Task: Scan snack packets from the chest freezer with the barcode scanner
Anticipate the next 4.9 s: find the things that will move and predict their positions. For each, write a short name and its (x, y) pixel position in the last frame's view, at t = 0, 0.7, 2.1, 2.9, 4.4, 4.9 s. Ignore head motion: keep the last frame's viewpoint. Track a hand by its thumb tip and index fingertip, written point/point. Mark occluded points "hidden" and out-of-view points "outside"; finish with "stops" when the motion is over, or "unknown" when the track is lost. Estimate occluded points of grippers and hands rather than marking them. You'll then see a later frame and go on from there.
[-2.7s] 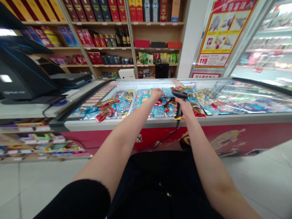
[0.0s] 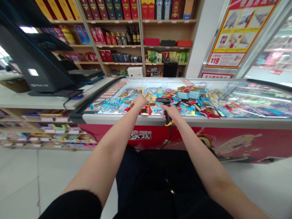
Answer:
black and yellow barcode scanner: (166, 109) (166, 109) (177, 106) (198, 103) (164, 110) (164, 107)
gold snack packet: (150, 100) (149, 99) (162, 97) (192, 109) (187, 112) (187, 112)
right hand: (160, 106)/(163, 109) (158, 109)/(164, 112) (171, 104)/(175, 106) (192, 99)/(195, 102) (157, 108)/(161, 109) (157, 106)/(161, 108)

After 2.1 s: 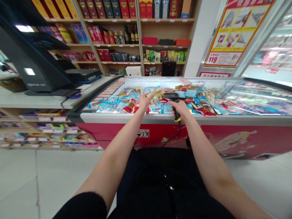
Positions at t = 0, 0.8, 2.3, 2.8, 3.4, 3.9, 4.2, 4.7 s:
black and yellow barcode scanner: (174, 104) (195, 101) (161, 108) (161, 105) (165, 103) (167, 104) (178, 102) (187, 102)
gold snack packet: (157, 95) (187, 106) (182, 109) stops
red and brown snack packet: hidden (147, 103) (142, 107) (144, 99) (148, 98) (148, 98) (159, 97) (175, 100)
left hand: (153, 95)/(152, 96) (178, 103)/(177, 102) (142, 112)/(139, 108) (144, 103)/(141, 102) (147, 101)/(146, 101) (148, 101)/(146, 101) (156, 100)/(156, 99) (173, 98)/(175, 98)
right hand: (168, 102)/(172, 105) (188, 97)/(191, 101) (154, 107)/(158, 108) (155, 104)/(158, 106) (158, 100)/(160, 103) (161, 101)/(163, 104) (172, 99)/(175, 103) (183, 98)/(184, 101)

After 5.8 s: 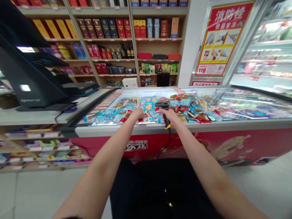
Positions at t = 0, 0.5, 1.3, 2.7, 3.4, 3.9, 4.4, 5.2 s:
black and yellow barcode scanner: (165, 113) (155, 110) (157, 108) (182, 106) (162, 112) (148, 115) (153, 111) (159, 110)
red and brown snack packet: (141, 117) (140, 106) (145, 107) hidden hidden hidden hidden hidden
red and brown snack packet: (126, 117) (126, 117) (126, 117) (126, 117) (126, 117) (131, 116) (141, 109) (148, 110)
left hand: (147, 118)/(143, 115) (142, 109)/(143, 106) (146, 108)/(145, 105) unknown
right hand: (159, 110)/(162, 113) (150, 107)/(152, 110) (152, 103)/(154, 108) (179, 101)/(180, 105) (158, 107)/(160, 111) (143, 110)/(145, 114) (149, 106)/(150, 110) (154, 107)/(155, 111)

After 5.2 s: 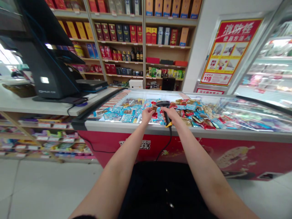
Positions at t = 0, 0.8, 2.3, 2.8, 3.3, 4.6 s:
black and yellow barcode scanner: (166, 111) (167, 112) (175, 112) (156, 116) (154, 116) (167, 112)
red and brown snack packet: (154, 111) (155, 110) (166, 110) hidden hidden hidden
light blue snack packet: hidden hidden hidden (128, 113) (133, 114) (155, 109)
left hand: (154, 111)/(153, 109) (153, 111)/(153, 108) (156, 110)/(155, 106) (127, 114)/(125, 111) (137, 111)/(131, 111) (157, 112)/(154, 109)
right hand: (161, 108)/(162, 112) (162, 109)/(164, 112) (171, 108)/(172, 112) (150, 112)/(152, 114) (149, 113)/(151, 115) (163, 109)/(164, 112)

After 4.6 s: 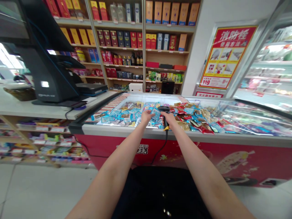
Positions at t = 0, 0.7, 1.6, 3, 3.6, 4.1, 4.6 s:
black and yellow barcode scanner: (165, 116) (164, 114) (184, 113) (157, 122) (157, 121) (160, 120) (162, 119)
light blue snack packet: (153, 113) (154, 112) hidden (176, 111) stops
blue and brown snack packet: hidden hidden hidden (125, 111) (135, 114) (143, 113) (149, 114)
right hand: (161, 113)/(162, 116) (160, 111)/(160, 113) (181, 109)/(182, 112) (153, 118)/(155, 121) (153, 118)/(155, 121) (156, 117)/(157, 120) (157, 116)/(159, 119)

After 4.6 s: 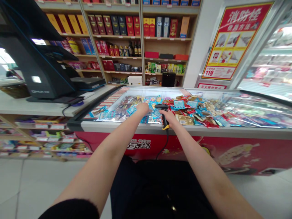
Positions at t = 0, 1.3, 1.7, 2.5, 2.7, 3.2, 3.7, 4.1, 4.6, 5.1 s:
black and yellow barcode scanner: (164, 114) (173, 111) (175, 111) (192, 109) (191, 109) (176, 110) (168, 113) stops
blue and brown snack packet: (150, 108) (159, 101) (160, 100) (179, 102) (178, 102) hidden hidden hidden hidden hidden
left hand: (152, 111)/(147, 107) (158, 103)/(156, 101) (160, 103)/(156, 102) (177, 105)/(177, 102) (175, 104)/(176, 102) (152, 109)/(151, 108) unknown
right hand: (159, 111)/(161, 114) (168, 109)/(171, 113) (170, 108)/(172, 113) (189, 105)/(190, 109) (187, 106)/(188, 109) (173, 107)/(175, 111) (164, 110)/(166, 113) stops

